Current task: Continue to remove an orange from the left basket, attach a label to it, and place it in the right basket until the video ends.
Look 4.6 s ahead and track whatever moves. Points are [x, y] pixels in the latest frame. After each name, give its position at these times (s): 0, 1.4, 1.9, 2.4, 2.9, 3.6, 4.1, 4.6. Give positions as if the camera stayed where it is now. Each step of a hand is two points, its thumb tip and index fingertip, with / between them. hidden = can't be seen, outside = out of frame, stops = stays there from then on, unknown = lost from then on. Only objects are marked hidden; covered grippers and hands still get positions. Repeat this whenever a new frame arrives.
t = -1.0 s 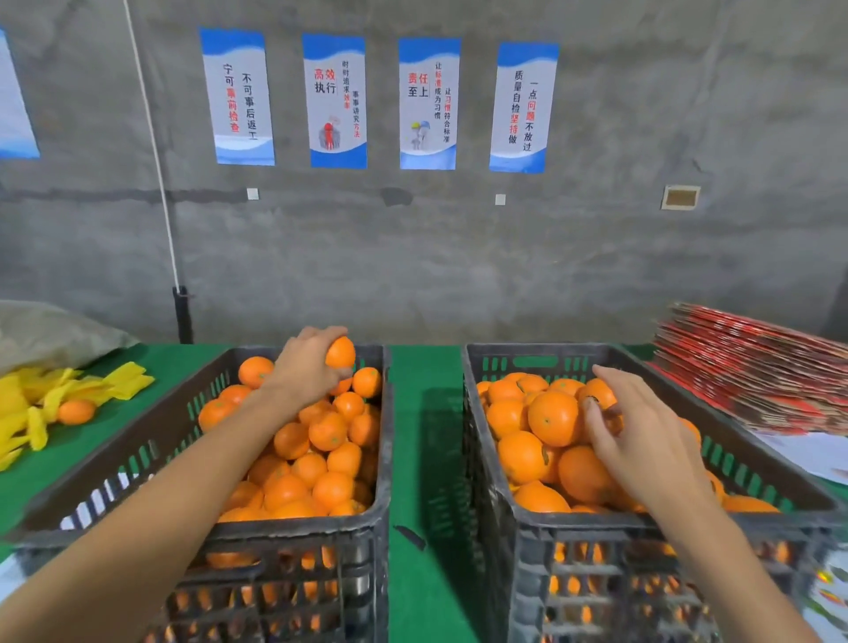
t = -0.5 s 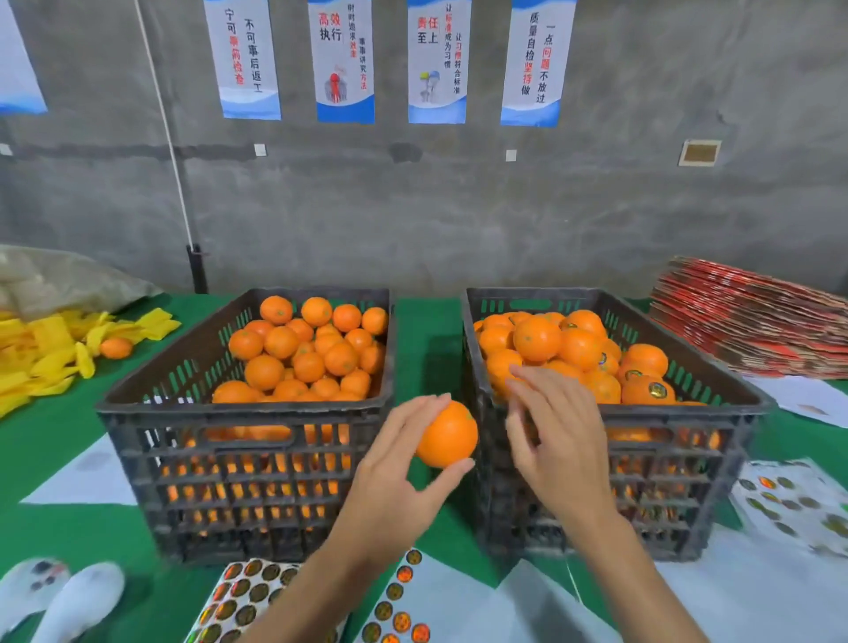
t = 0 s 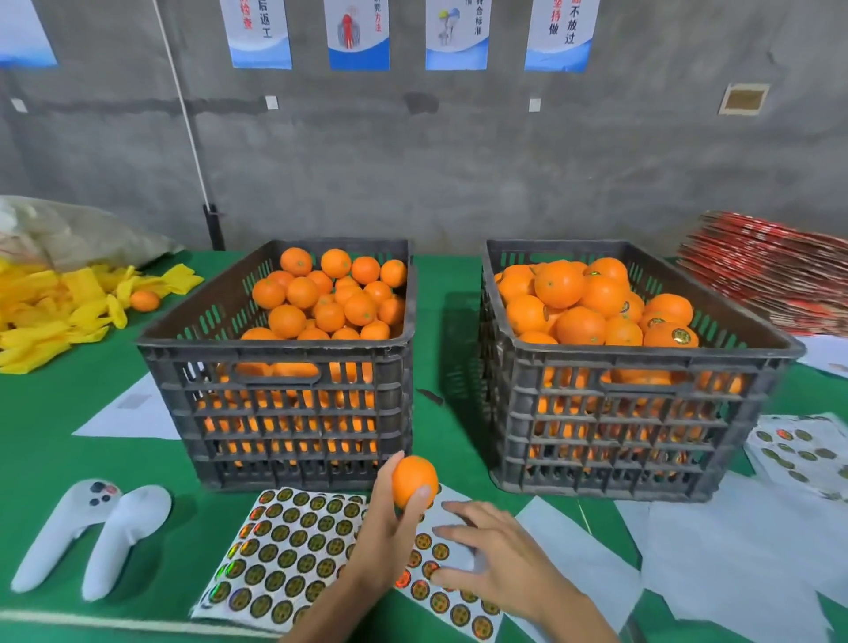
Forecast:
small orange: [415, 481] [419, 491] [420, 486] [453, 379] [542, 246] [508, 254] [512, 261] [512, 261]
small orange: [359, 309] [359, 309] [359, 309] [359, 309] [360, 310] [361, 311] [432, 244] [425, 440]
left hand: [426, 490]/[404, 453] [431, 492]/[411, 461] [429, 491]/[408, 455] [468, 399]/[433, 343] [418, 254]/[401, 217] [370, 314]/[375, 294] [439, 261]/[434, 213] [432, 465]/[426, 416]
right hand: [433, 572]/[429, 521] [432, 526]/[430, 516] [442, 532]/[446, 537] [488, 376]/[475, 367] [546, 224]/[548, 205] [484, 246]/[480, 237] [449, 254]/[448, 222] [451, 448]/[446, 426]

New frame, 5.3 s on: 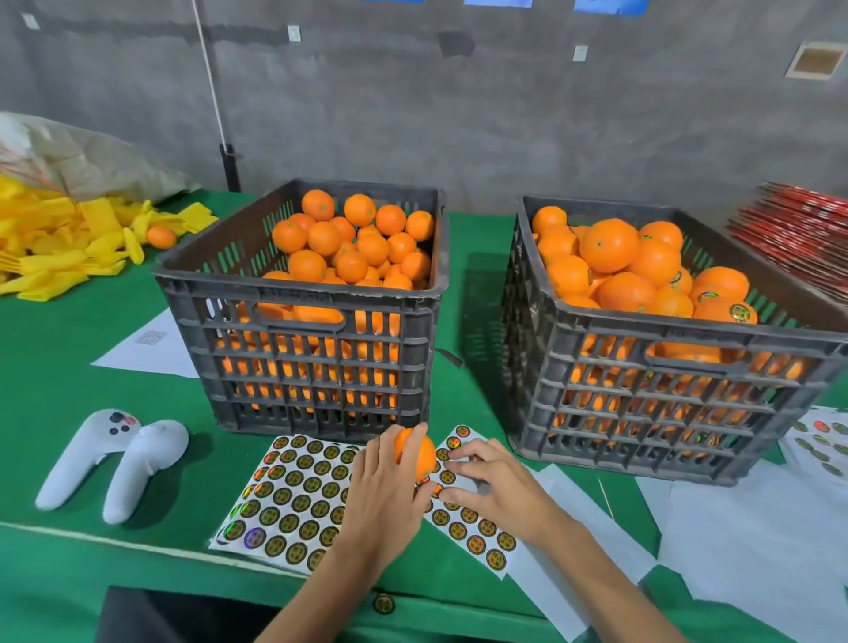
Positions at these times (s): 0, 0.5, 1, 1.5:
small orange: [415, 455] [415, 454] [474, 379] [554, 161]
left hand: [435, 475]/[419, 419] [432, 474]/[419, 419] [498, 412]/[480, 342] [535, 208]/[546, 125]
right hand: [442, 490]/[443, 461] [448, 463]/[446, 474] [498, 357]/[485, 353] [524, 187]/[569, 136]

